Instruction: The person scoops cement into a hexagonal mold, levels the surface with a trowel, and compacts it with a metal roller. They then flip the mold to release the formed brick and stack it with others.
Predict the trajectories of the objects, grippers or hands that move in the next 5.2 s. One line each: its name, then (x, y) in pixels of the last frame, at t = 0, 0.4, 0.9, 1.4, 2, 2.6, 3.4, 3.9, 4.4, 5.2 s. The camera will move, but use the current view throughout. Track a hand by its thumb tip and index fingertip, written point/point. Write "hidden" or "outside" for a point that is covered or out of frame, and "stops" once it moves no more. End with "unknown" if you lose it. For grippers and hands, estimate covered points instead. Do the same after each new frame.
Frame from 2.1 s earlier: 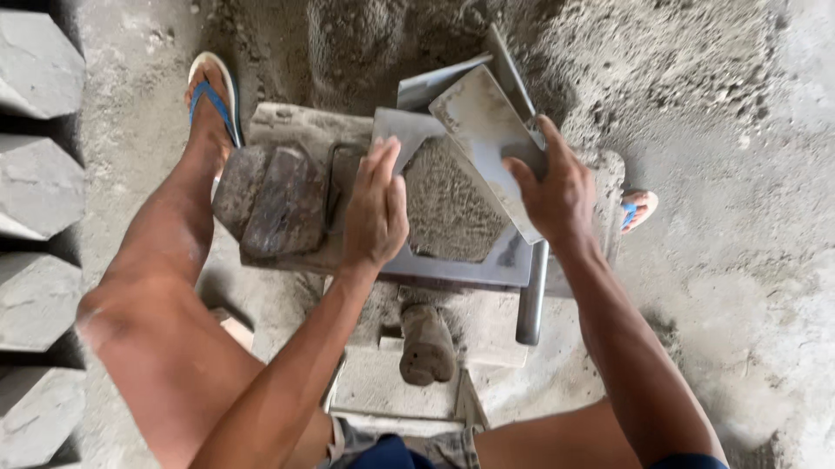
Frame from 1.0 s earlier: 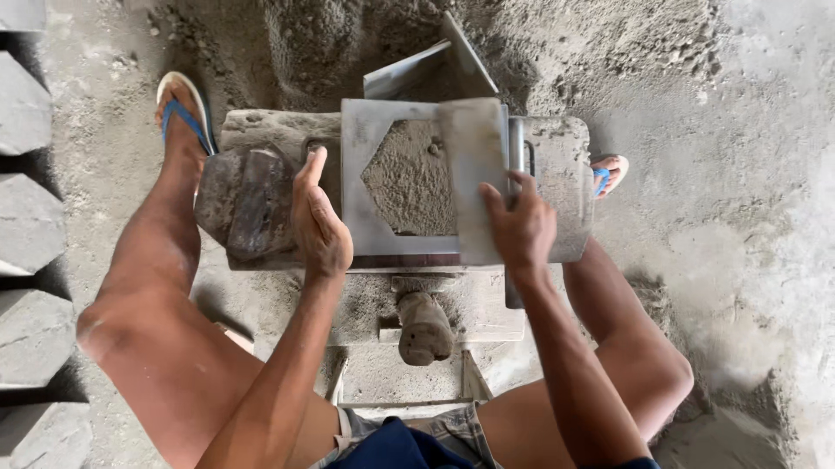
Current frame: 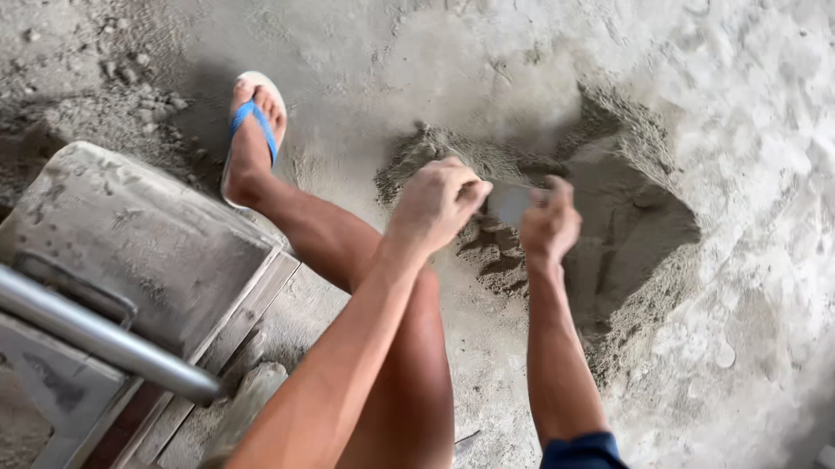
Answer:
cylindrical metal rod: (91, 328) (91, 328) (91, 328) (91, 328) (106, 327) (106, 343) outside outside outside outside
left hand: (484, 183)/(479, 195) (168, 245)/(186, 217) outside outside outside outside outside outside outside outside
right hand: (534, 192)/(551, 175) (251, 209)/(276, 232) outside outside (80, 333)/(115, 313) (69, 353)/(73, 314) outside outside outside outside

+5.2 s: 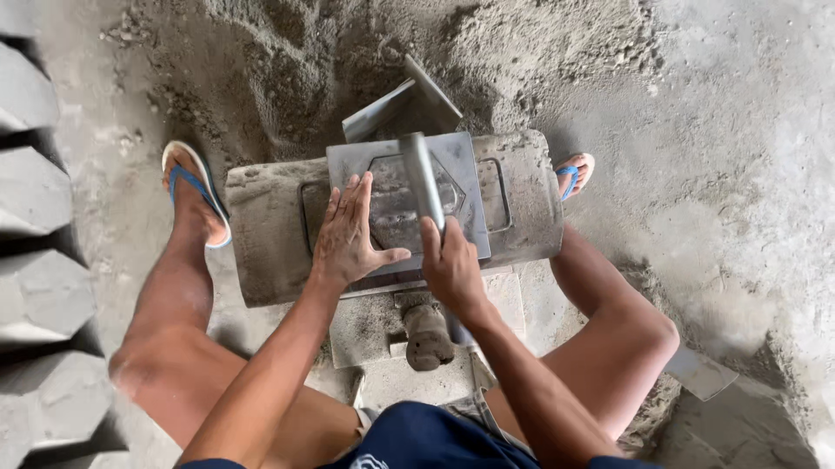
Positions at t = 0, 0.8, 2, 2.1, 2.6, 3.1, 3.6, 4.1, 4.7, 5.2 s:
hexagonal press lid with handle: (404, 202) (404, 202) (404, 202) (404, 202) (402, 211) (403, 186) (440, 361) (434, 367) (434, 367) (433, 346)
cylindrical metal rod: (434, 234) (440, 240) (555, 197) (552, 194) (554, 202) stops
square metal mold with hexagonal cavity: (407, 206) (407, 206) (407, 206) (407, 206) (401, 212) (403, 186) (439, 358) (427, 326) (411, 323) (411, 323)
left hand: (413, 252)/(371, 176) (405, 239)/(367, 177) (552, 159)/(562, 153) (533, 148)/(551, 128) (297, 187)/(301, 196) (301, 152)/(309, 175) (337, 326)/(346, 342) (352, 306)/(357, 317) (388, 204)/(393, 223) (457, 380)/(436, 341)
right hand: (419, 217)/(423, 245) (424, 222)/(427, 246) (550, 192)/(568, 195) (546, 187)/(568, 185) (480, 157)/(479, 159) (472, 133)/(471, 136) (523, 295)/(516, 300) (490, 298)/(487, 296) (454, 152)/(449, 131) (466, 367)/(453, 336)

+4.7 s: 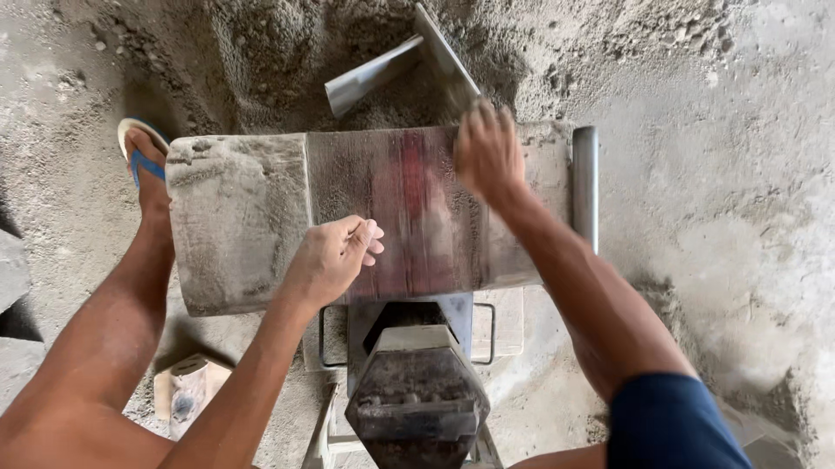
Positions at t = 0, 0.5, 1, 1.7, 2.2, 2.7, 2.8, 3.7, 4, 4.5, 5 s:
hexagonal press lid with handle: (417, 406) (418, 385) (430, 394) (204, 240) (209, 248) stops
hexagonal cement brick: (415, 352) (415, 352) (415, 352) (415, 352) (415, 352) (409, 384) (371, 369) hidden hidden hidden outside
left hand: (372, 227)/(378, 250) outside/(419, 417) outside/(425, 430) (219, 249)/(169, 256) (300, 375)/(347, 351) (294, 363)/(343, 331) (224, 346)/(279, 302) unknown
right hand: (470, 152)/(465, 123) (455, 455)/(443, 415) outside/(443, 445) (217, 238)/(175, 228) (525, 346)/(492, 337) (487, 340)/(454, 331) (463, 312)/(423, 304) unknown

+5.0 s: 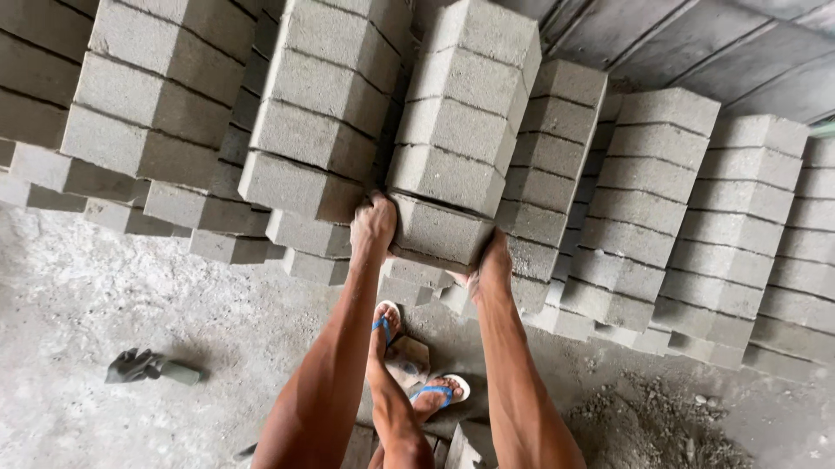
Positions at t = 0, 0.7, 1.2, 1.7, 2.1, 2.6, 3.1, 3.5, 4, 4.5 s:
hexagonal cement brick: (437, 234) (435, 234) (425, 235) (433, 216) (433, 216) (433, 216) hidden hidden hidden hidden
dark hexagonal base plate: hidden hidden (424, 270) (347, 352) (199, 468) outside outside outside outside outside
left hand: (380, 213)/(380, 214) (369, 215)/(372, 215) (357, 237)/(366, 231) (204, 423)/(246, 379) outside outside outside outside outside outside
right hand: (495, 232)/(484, 241) (481, 215)/(475, 230) (464, 272)/(465, 264) (400, 388)/(380, 368) outside outside outside outside outside outside

